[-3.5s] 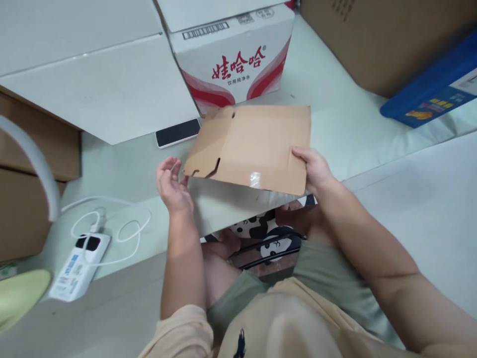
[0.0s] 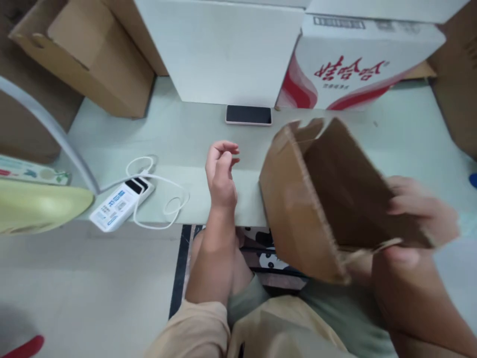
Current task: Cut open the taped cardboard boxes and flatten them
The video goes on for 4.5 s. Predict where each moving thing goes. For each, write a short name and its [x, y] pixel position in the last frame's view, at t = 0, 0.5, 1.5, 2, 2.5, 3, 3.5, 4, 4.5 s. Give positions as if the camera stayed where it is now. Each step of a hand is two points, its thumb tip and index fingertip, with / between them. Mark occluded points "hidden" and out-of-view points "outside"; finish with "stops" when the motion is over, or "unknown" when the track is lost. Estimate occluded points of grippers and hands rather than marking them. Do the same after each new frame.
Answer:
small brown cardboard box: hidden [351, 198] [360, 193] [358, 194] [378, 191] [387, 168] [435, 142] [429, 157] [407, 159]
left hand: [229, 149]/[231, 148] [292, 161]/[284, 160] [291, 170]/[291, 155] [292, 168]/[292, 159] [281, 163]/[280, 155] [238, 142]/[243, 136] [280, 165]/[282, 180] [290, 174]/[281, 175] [320, 202]/[329, 183]

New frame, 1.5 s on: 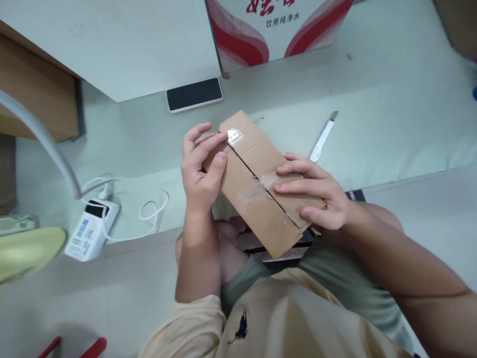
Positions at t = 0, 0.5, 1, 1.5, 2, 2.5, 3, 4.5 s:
small brown cardboard box: [259, 184] [259, 184] [258, 183] [242, 153] [273, 107] [272, 122] [272, 125] [276, 123]
white utility knife: [323, 137] [323, 137] [323, 137] [323, 137] [323, 137] [323, 137] [323, 137] [321, 216]
left hand: [227, 158]/[228, 137] [226, 154]/[232, 141] [216, 151]/[220, 139] [165, 139]/[179, 128] [234, 149]/[244, 164] [241, 158]/[238, 160] [270, 185]/[275, 160] [282, 183]/[284, 159]
right hand: [298, 214]/[273, 191] [297, 214]/[273, 192] [327, 225]/[291, 166] [305, 169]/[291, 145] [303, 195]/[298, 152] [298, 184]/[290, 163] [340, 139]/[326, 132] [300, 241]/[314, 236]

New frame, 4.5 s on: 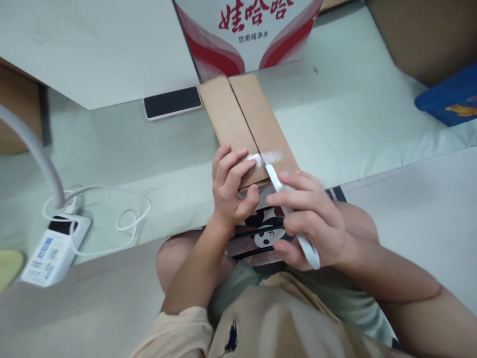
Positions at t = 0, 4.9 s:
small brown cardboard box: [246, 131] outside
white utility knife: [292, 216] [296, 162]
left hand: [256, 187]/[256, 164] [174, 157]/[175, 149]
right hand: [270, 241]/[284, 236] outside/[391, 2]

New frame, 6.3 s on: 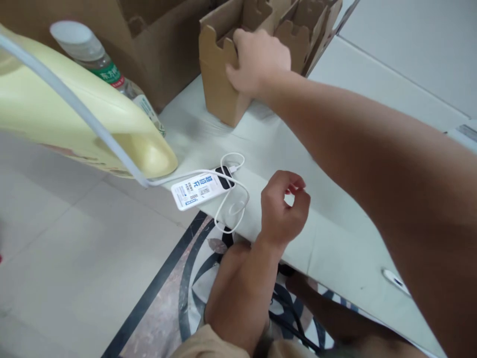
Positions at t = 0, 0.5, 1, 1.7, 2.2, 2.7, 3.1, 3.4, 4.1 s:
small brown cardboard box: [233, 60] [370, 186] outside outside [455, 259] outside outside outside outside
left hand: [299, 192]/[305, 192] [313, 190]/[303, 175] [441, 257]/[433, 256] [434, 261]/[440, 239] [370, 212]/[378, 210] [376, 213]/[359, 220] [368, 227]/[352, 231] unknown
right hand: [226, 66]/[233, 59] outside/[436, 198] unknown

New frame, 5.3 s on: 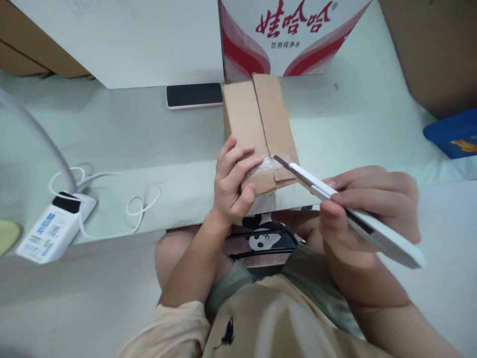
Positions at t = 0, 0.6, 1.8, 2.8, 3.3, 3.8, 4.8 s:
small brown cardboard box: [261, 134] [263, 135] [262, 128] [240, 121] [261, 125] [264, 125] [255, 160]
white utility knife: [350, 212] [307, 214] hidden [333, 155] [333, 155] [333, 155] hidden
left hand: [254, 187]/[266, 160] [259, 188]/[269, 160] [253, 185]/[259, 157] [186, 152]/[173, 131] [215, 149]/[187, 136] [221, 154]/[187, 127] [204, 155]/[191, 154]
right hand: [314, 205]/[325, 206] [283, 225]/[275, 224] unknown

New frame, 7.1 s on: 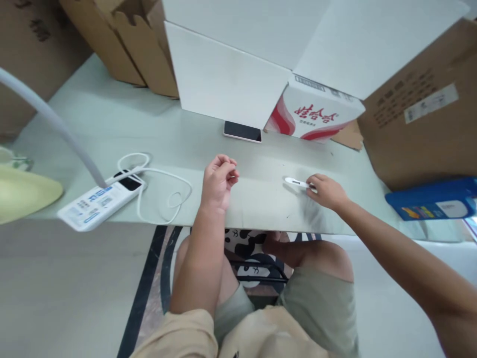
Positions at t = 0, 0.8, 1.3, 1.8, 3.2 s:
small brown cardboard box: [149, 50] [84, 45] [111, 68] [181, 125] [398, 219]
white utility knife: [300, 185] [129, 17] hidden hidden hidden
left hand: [237, 166]/[227, 164] [153, 163]/[152, 168] [161, 165]/[156, 168] [193, 151]/[179, 135] [309, 196]/[285, 173]
right hand: [307, 188]/[304, 187] [116, 25]/[128, 46] unknown

